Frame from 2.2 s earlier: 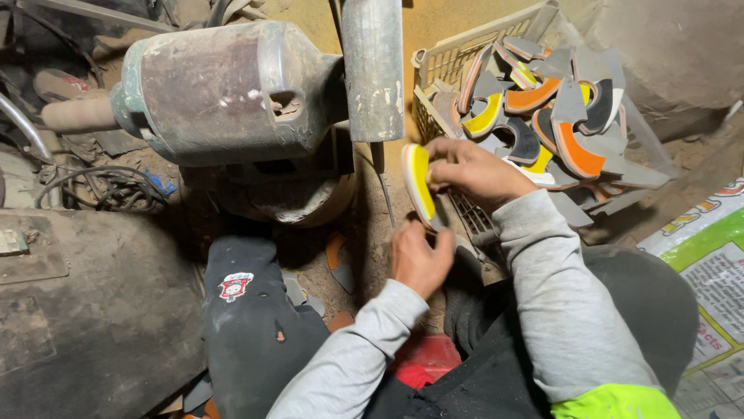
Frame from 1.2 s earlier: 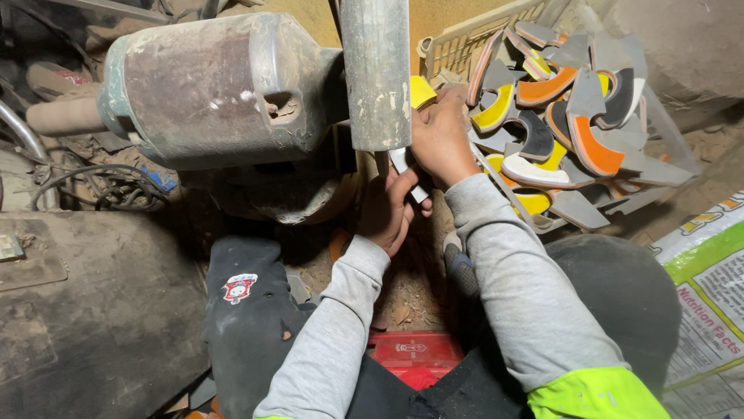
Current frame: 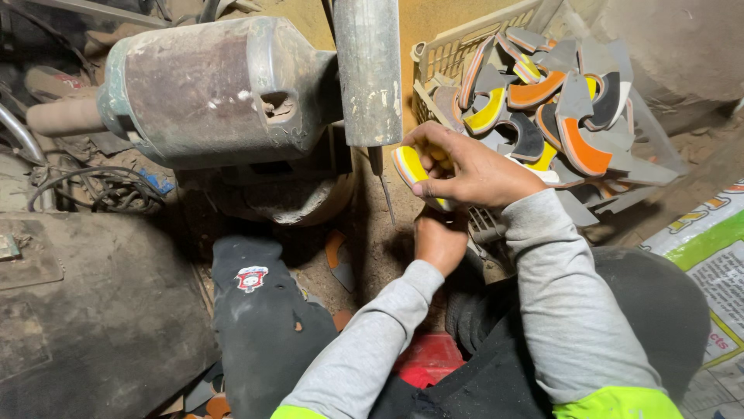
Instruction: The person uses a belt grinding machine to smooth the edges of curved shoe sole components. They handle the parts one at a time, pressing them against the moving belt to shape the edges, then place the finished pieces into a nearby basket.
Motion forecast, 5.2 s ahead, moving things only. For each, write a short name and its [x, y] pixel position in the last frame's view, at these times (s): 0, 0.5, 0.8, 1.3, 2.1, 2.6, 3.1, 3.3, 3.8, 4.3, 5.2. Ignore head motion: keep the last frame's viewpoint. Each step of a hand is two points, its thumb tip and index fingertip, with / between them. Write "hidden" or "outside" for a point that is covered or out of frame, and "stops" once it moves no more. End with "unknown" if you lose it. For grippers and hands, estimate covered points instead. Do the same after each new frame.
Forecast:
yellow and gray curved sole piece: [418, 177] [417, 172] [414, 164] [405, 156] [398, 157] [432, 198] [415, 188] [411, 186] [417, 190] [405, 168] [393, 168]
left hand: [464, 210]/[457, 214] [490, 198]/[485, 198] [490, 198]/[491, 189] [449, 205]/[461, 205] [417, 176]/[428, 172] [451, 238]/[453, 230] [404, 230]/[403, 211] [418, 230]/[416, 214] [412, 232]/[423, 248] [403, 199]/[396, 183] [395, 194]/[387, 192]
right hand: [417, 196]/[409, 149] [417, 185]/[408, 136] [410, 179]/[406, 129] [403, 157]/[413, 132] [402, 121]/[418, 83] [443, 185]/[438, 151] [451, 168]/[454, 156] [448, 168]/[458, 157] [446, 194]/[436, 152] [416, 164]/[422, 119] [404, 153]/[417, 107]

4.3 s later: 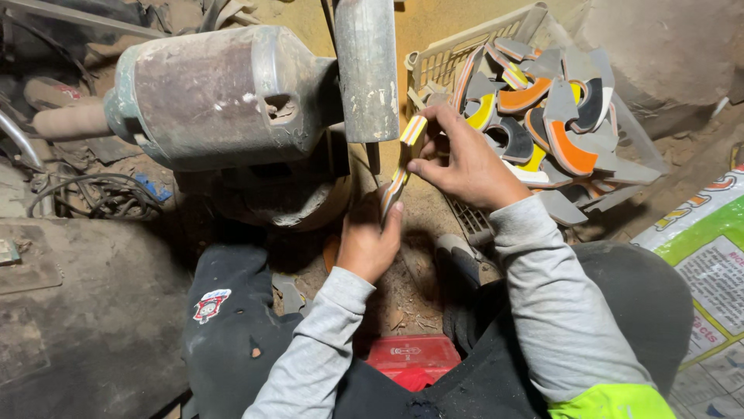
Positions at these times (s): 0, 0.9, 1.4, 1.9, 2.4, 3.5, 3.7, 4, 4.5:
yellow and gray curved sole piece: [401, 172] [389, 172] [387, 173] [386, 174] [383, 182] [375, 190] [371, 204] [376, 187] [387, 176]
left hand: [399, 203]/[392, 187] [392, 197]/[384, 196] [388, 198]/[381, 199] [380, 204]/[376, 197] [368, 211]/[363, 205] [339, 218]/[343, 223] [345, 234]/[340, 229] [375, 241]/[357, 232] [388, 205]/[381, 196]
right hand: [412, 167]/[417, 125] [400, 157]/[412, 113] [398, 159]/[411, 114] [394, 162]/[407, 125] [391, 171]/[404, 138] [385, 189]/[401, 167] [384, 208]/[391, 190] [403, 194]/[404, 162] [401, 170]/[410, 132]

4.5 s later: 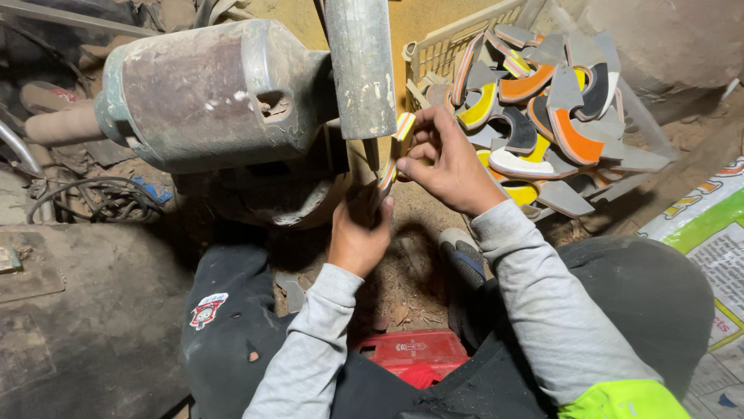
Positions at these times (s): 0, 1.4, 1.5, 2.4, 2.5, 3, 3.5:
yellow and gray curved sole piece: [387, 171] [383, 175] [381, 180] [400, 191] [402, 188] [386, 179] [367, 192]
left hand: [389, 201]/[381, 192] [373, 206]/[366, 192] [364, 209]/[358, 196] [389, 212]/[377, 196] [383, 202]/[375, 203] [356, 183]/[357, 178] [341, 192]/[339, 186]
right hand: [401, 165]/[410, 126] [389, 164]/[403, 128] [387, 168]/[401, 135] [418, 174]/[412, 154] [420, 161]/[417, 150] [417, 150]/[419, 133] [398, 166]/[398, 153]

